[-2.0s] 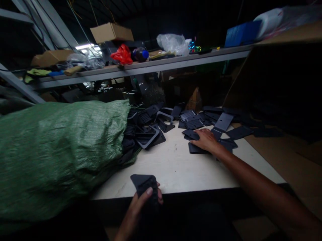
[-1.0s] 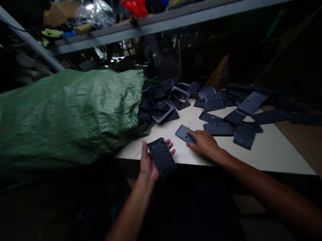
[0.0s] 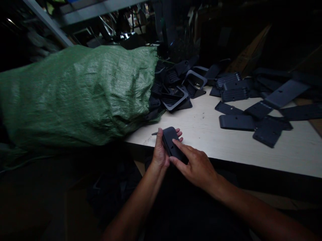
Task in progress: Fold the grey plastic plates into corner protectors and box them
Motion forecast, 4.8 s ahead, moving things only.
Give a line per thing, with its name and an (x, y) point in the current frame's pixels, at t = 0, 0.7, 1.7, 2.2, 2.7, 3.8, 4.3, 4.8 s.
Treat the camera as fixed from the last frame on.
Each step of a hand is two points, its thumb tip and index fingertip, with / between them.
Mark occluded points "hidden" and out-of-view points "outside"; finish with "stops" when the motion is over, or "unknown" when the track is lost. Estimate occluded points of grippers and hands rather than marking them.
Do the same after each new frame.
grey U-shaped plastic bracket: (165, 142) (170, 145) (170, 156) (172, 156) (161, 138) (190, 144) (208, 143) (218, 134)
grey plastic plate with keyhole: (174, 143) (180, 157) (187, 163) (189, 160) (176, 135) (199, 156) (218, 156) (233, 152)
left hand: (159, 127)/(176, 130) (164, 128)/(171, 132) (182, 140)/(173, 153) (177, 141)/(170, 152) (166, 134)/(168, 138) (192, 135)/(194, 137) (209, 133)/(214, 135) (217, 126)/(223, 128)
right hand: (172, 160)/(172, 141) (177, 155)/(174, 152) (187, 153)/(188, 155) (188, 141)/(193, 154) (205, 125)/(201, 132) (202, 161)/(194, 140) (210, 165)/(212, 141) (246, 145)/(238, 157)

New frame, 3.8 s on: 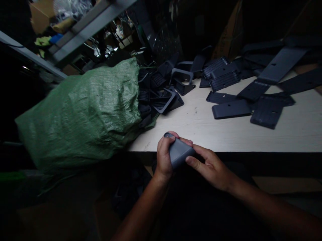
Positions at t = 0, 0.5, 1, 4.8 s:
grey U-shaped plastic bracket: (174, 146) (190, 142) (203, 129) hidden
grey plastic plate with keyhole: (183, 156) (201, 153) (220, 145) hidden
grey U-shaped plastic bracket: (165, 101) (165, 101) (165, 101) (163, 113)
left hand: (174, 137)/(177, 138) (190, 132)/(195, 132) (203, 120)/(208, 121) (146, 168)/(150, 163)
right hand: (185, 160)/(178, 141) (193, 163)/(195, 138) (231, 136)/(227, 149) (173, 113)/(169, 111)

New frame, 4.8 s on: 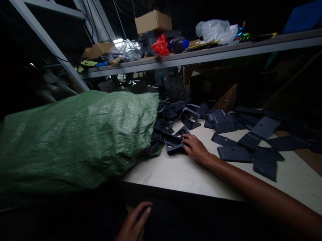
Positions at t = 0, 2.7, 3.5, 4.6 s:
grey U-shaped plastic bracket: (175, 144) (182, 189) (171, 170) (163, 166)
grey plastic plate with keyhole: (265, 127) (225, 159) (204, 168) (182, 172)
left hand: (148, 211)/(151, 203) (161, 178)/(187, 189) (157, 160)/(172, 160) (163, 155)/(178, 155)
right hand: (184, 146)/(181, 144) (236, 145)/(233, 151) (207, 177)/(205, 162) (176, 189)/(176, 166)

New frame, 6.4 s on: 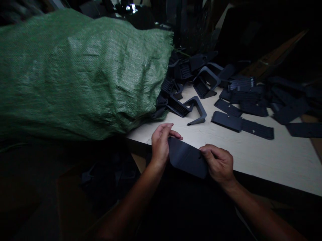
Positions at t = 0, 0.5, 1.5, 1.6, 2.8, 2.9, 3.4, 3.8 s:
grey U-shaped plastic bracket: (172, 150) (169, 156) (199, 129) (185, 137) (171, 138) (171, 139) (180, 144) (177, 145)
grey plastic plate with keyhole: (189, 159) (190, 159) (204, 147) (190, 151) (183, 156) (183, 157) (188, 156) (185, 157)
left hand: (172, 123)/(174, 126) (178, 138)/(171, 150) (178, 133)/(188, 137) (178, 126)/(188, 130) (175, 128)/(177, 128) (175, 129)/(176, 130) (179, 134)/(182, 134) (176, 134)/(178, 135)
right hand: (200, 150)/(198, 155) (189, 139)/(194, 152) (203, 137)/(193, 136) (192, 151)/(185, 143) (195, 156)/(185, 151) (193, 155)/(184, 151) (188, 159)/(182, 141) (179, 161)/(179, 141)

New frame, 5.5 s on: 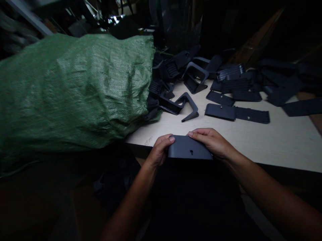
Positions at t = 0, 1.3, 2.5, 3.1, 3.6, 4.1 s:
grey U-shaped plastic bracket: (189, 106) (189, 106) (175, 126) (178, 126) stops
green woven sack: (75, 97) (75, 97) (75, 97) (58, 94) (54, 94) (50, 95)
left hand: (174, 137)/(174, 143) (136, 181)/(136, 181) (121, 120)/(128, 120) (109, 121)/(112, 123) unknown

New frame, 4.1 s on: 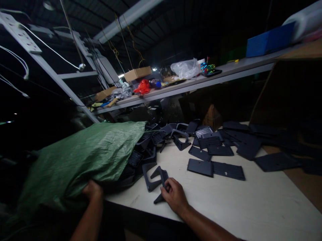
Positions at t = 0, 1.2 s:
grey U-shaped plastic bracket: (163, 184) (180, 174)
green woven sack: (80, 164) (113, 153)
left hand: (94, 173)/(94, 176) (156, 174)/(158, 166)
right hand: (163, 188)/(165, 189) (170, 183)/(171, 186)

